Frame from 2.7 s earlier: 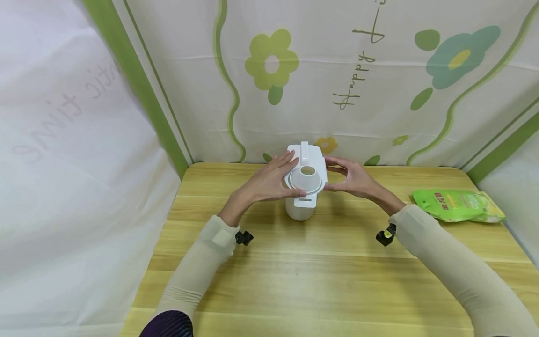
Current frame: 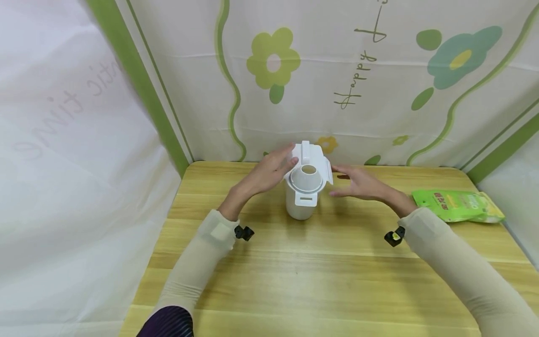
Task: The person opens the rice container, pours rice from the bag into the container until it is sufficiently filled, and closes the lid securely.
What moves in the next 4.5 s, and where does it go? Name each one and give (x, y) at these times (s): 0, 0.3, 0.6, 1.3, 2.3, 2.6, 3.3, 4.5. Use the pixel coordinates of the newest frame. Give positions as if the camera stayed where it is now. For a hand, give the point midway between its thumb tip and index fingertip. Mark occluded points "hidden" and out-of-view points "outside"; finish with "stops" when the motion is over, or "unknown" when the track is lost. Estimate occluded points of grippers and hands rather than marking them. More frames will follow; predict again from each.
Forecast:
white container lid with spout: (307, 172) (307, 172) (307, 172) (306, 172) (307, 172) (308, 171) (294, 166) (243, 166)
left hand: (296, 151) (299, 141) (300, 141) (308, 151) (307, 150) (308, 148) (291, 141) (242, 144)
right hand: (328, 179) (323, 190) (319, 190) (311, 192) stops

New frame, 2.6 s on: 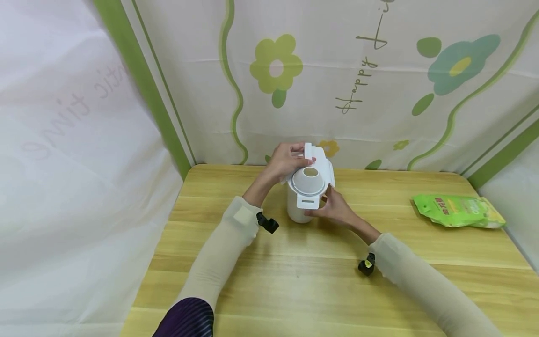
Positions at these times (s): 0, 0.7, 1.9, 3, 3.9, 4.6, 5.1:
white container lid with spout: (309, 174) (295, 169) (246, 169) (228, 181) (225, 188) stops
left hand: (310, 151) (293, 145) (245, 147) (228, 166) (226, 171) stops

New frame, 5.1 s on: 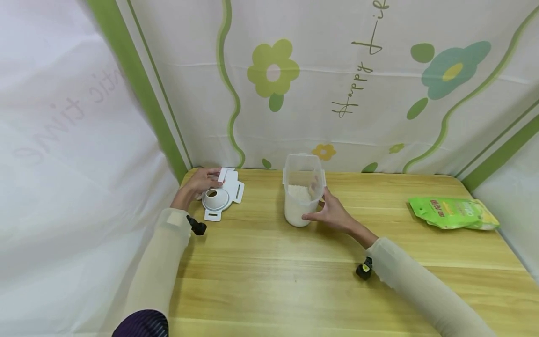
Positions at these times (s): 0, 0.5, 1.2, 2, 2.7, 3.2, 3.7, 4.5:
left hand: (220, 176) (223, 165) (248, 160) (283, 163) (296, 173) stops
right hand: (310, 197) (310, 196) (324, 200) (361, 194) (393, 197) (418, 200) (438, 207) (449, 214)

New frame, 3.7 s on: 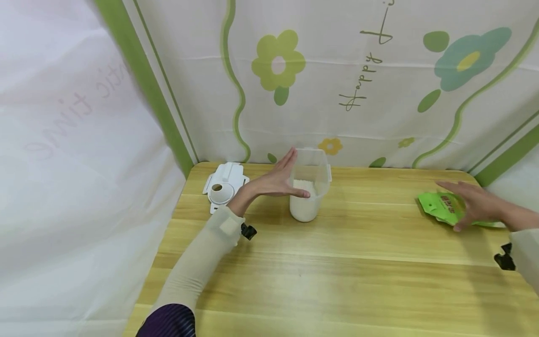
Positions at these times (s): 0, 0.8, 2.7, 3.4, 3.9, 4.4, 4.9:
green rice bag: (461, 210) (460, 210) (465, 206) (456, 197) (447, 187) (431, 178) (412, 171)
right hand: (449, 204) (460, 211) (477, 206) (470, 197) (459, 185) (441, 177) (421, 170)

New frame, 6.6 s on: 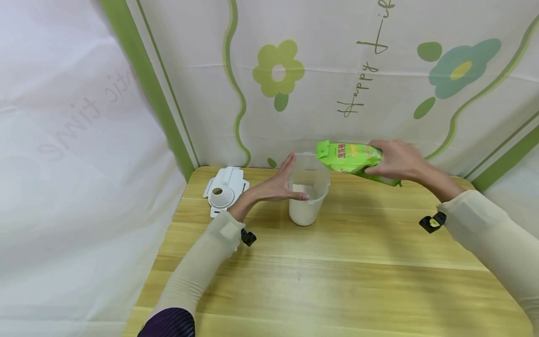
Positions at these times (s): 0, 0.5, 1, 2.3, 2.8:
green rice bag: (357, 159) (352, 157) (347, 156) (337, 155) (334, 155)
right hand: (367, 161) (362, 159) (361, 159) (354, 156) (352, 155)

